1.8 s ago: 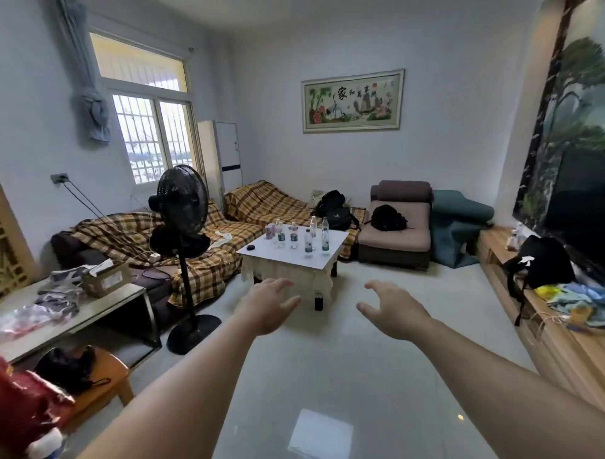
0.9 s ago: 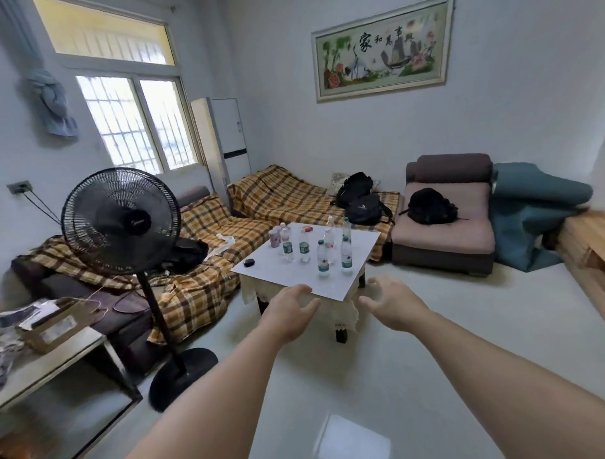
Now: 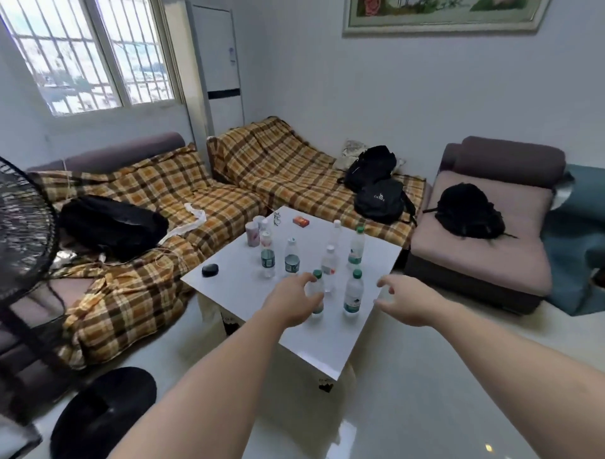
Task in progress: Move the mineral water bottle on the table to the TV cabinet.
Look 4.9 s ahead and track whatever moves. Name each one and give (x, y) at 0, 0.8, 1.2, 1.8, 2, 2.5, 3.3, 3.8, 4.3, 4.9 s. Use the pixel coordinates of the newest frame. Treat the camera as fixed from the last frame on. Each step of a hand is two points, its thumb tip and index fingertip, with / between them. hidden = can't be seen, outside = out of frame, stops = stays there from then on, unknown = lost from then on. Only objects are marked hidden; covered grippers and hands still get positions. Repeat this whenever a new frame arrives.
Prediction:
clear water bottle with red label: (265, 233) (265, 233) (265, 233) (260, 237) (265, 228) (293, 194) (426, 247) outside outside hidden
left hand: (322, 290)/(314, 277) (296, 230)/(294, 225) (257, 221)/(257, 214) (246, 224)/(245, 221) (249, 217)/(249, 213) (278, 191)/(281, 185) (427, 230)/(446, 223) (555, 401)/(601, 410) outside unknown
right hand: (371, 300)/(375, 284) (327, 231)/(331, 230) (272, 221)/(275, 219) (266, 225)/(264, 225) (269, 217)/(266, 217) (296, 187)/(295, 184) (444, 239)/(452, 237) outside outside unknown

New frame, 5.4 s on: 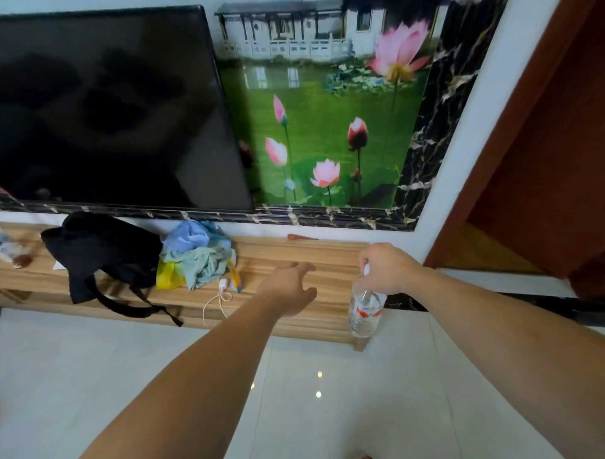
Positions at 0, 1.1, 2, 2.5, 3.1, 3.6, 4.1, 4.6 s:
clear water bottle with red label: (366, 307) (346, 230) (345, 241) stops
left hand: (314, 288)/(313, 265) (320, 206)/(317, 198) (316, 211)/(310, 203) (274, 179)/(262, 172) (249, 374)/(206, 372) unknown
right hand: (358, 285)/(364, 275) (346, 207)/(343, 203) (335, 216)/(333, 210) (292, 171)/(286, 168) (249, 299)/(222, 297) unknown

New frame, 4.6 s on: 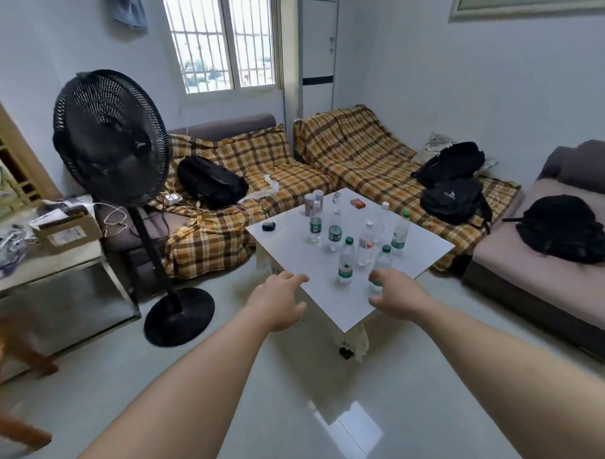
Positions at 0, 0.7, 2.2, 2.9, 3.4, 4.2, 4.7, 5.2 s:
clear water bottle with red label: (365, 244) hidden (381, 231) (443, 274) outside hidden hidden hidden
left hand: (304, 298)/(308, 274) (297, 200)/(302, 192) (365, 194)/(376, 192) (421, 221)/(446, 216) (592, 382)/outside unknown
right hand: (368, 294)/(368, 277) (329, 209)/(334, 203) (381, 211)/(384, 210) (449, 229)/(460, 232) outside unknown

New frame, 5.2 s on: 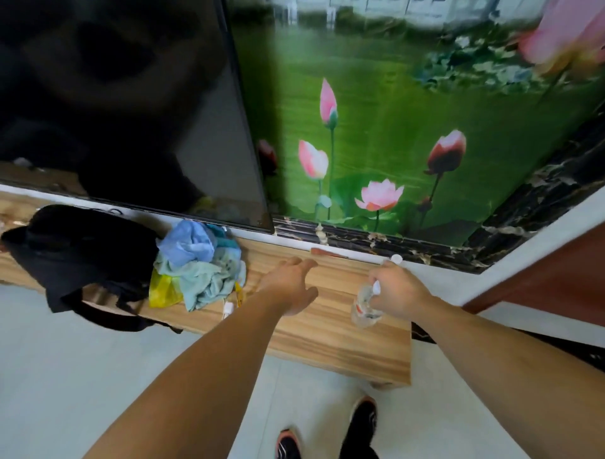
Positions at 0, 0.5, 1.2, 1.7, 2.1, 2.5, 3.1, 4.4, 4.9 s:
clear water bottle with red label: (367, 305) (359, 273) (353, 270) stops
left hand: (316, 285)/(316, 259) (334, 257)/(335, 238) (319, 255)/(319, 241) (281, 259)/(269, 241) outside/(60, 431) unknown
right hand: (374, 298)/(373, 289) (367, 256)/(360, 252) (354, 256)/(356, 243) (323, 242)/(321, 234) (177, 359)/(163, 337) unknown

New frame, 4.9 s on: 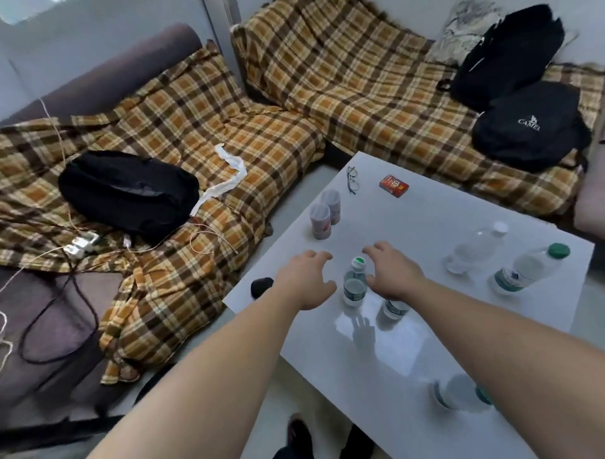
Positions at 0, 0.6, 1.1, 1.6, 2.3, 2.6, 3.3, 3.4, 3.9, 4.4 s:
water bottle with green label and white-green cap: (354, 283) (351, 281) (429, 219) outside hidden hidden hidden hidden hidden hidden
left hand: (334, 278)/(330, 250) (317, 250)/(319, 230) (405, 208)/(414, 181) outside unknown
right hand: (367, 273)/(364, 249) (355, 255)/(349, 249) (444, 198)/(445, 187) outside unknown

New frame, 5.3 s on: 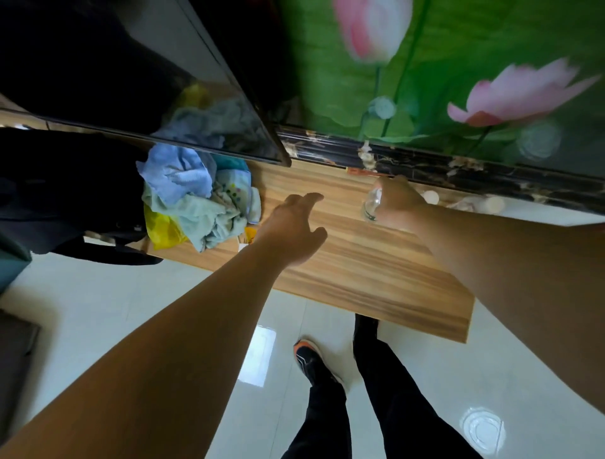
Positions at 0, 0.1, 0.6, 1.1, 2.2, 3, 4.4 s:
left hand: (321, 224)/(321, 189) (320, 224)/(320, 186) (229, 239)/(221, 155) outside unknown
right hand: (384, 204)/(378, 183) (382, 204)/(379, 180) (344, 216)/(342, 166) outside unknown

